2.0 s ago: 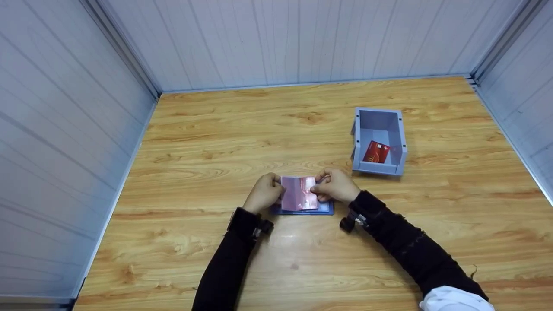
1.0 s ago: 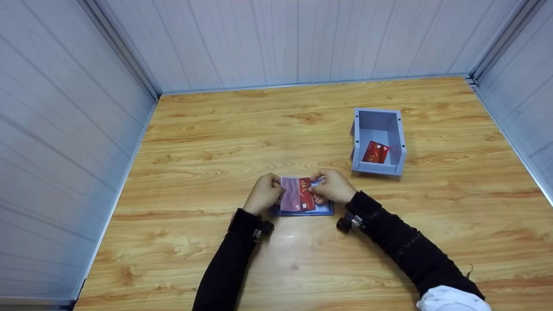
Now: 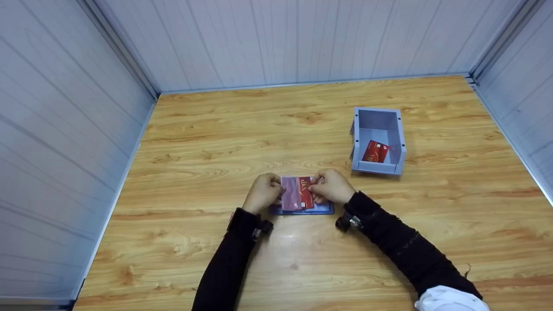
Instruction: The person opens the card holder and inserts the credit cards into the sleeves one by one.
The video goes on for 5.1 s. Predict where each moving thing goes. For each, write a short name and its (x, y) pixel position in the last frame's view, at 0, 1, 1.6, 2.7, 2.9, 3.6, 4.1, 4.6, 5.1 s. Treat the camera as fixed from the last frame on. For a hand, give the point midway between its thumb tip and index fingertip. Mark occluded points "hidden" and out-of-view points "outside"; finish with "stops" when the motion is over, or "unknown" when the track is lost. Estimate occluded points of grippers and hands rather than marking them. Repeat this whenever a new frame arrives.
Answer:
red VIP card: (302, 193) (294, 194) (290, 194) (296, 195) stops
left hand: (280, 186) (283, 185) (283, 183) (292, 191) stops
right hand: (307, 187) (300, 185) (299, 186) (327, 164) (337, 154) (365, 131) (365, 147) stops

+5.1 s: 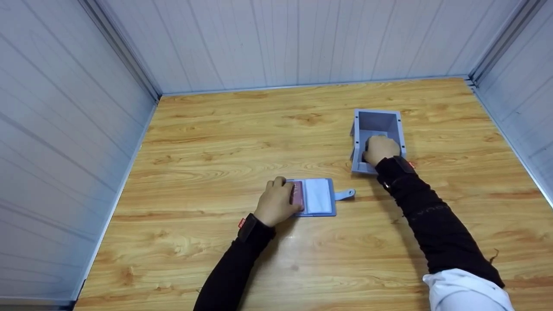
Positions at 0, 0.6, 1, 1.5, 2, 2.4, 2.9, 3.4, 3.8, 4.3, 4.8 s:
red VIP card: hidden (366, 150) (364, 151) (365, 151) (366, 150) (369, 152) (377, 149) (369, 132) (334, 159) (315, 184) (315, 190)
right hand: (367, 152) (367, 146) (367, 153) (368, 153) (369, 153) (373, 145) (377, 136) (375, 123) (338, 151) (319, 176) (319, 182)

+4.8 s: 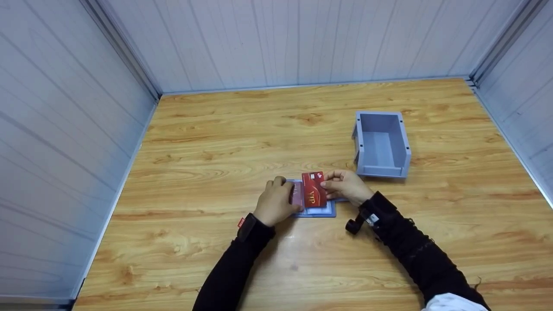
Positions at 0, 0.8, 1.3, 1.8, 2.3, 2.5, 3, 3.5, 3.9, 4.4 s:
red VIP card: (314, 190) (313, 191) (310, 191) (297, 185) (292, 190) (294, 193) (298, 194) (296, 186) (297, 189) (303, 196)
left hand: (295, 195) (301, 182) (299, 184) (287, 177) (280, 179) (281, 181) (287, 182) (283, 175) (284, 181) (291, 184)
right hand: (319, 182) (318, 184) (316, 184) (323, 184) (327, 191) stops

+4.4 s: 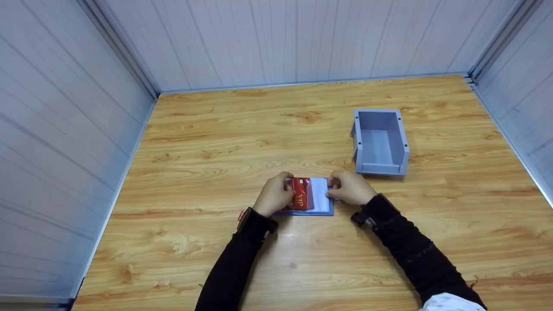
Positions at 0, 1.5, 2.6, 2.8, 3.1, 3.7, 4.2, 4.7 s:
blue card holder: (304, 197) (304, 197) (303, 198) (303, 198) (303, 197) (309, 196) (315, 196) (321, 194)
red VIP card: (290, 204) (290, 204) (290, 204) (290, 204) (292, 196) (300, 193) hidden hidden
red VIP card: (302, 194) (315, 195) (316, 195) (316, 195) (316, 195) (316, 195) (316, 195) hidden
left hand: (290, 182) (301, 183) (279, 180) (278, 178) (276, 175) (291, 176) (308, 182) (320, 192)

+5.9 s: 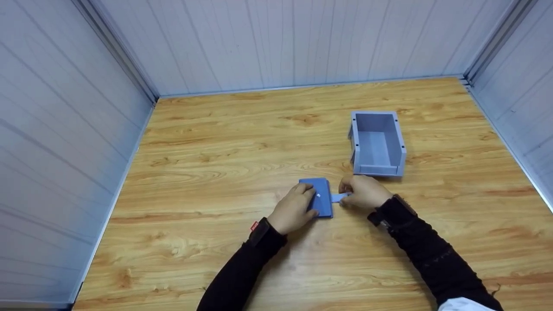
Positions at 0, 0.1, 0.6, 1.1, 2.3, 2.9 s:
right hand: (339, 197) (341, 197) (342, 194) (325, 190) (317, 192) (317, 193)

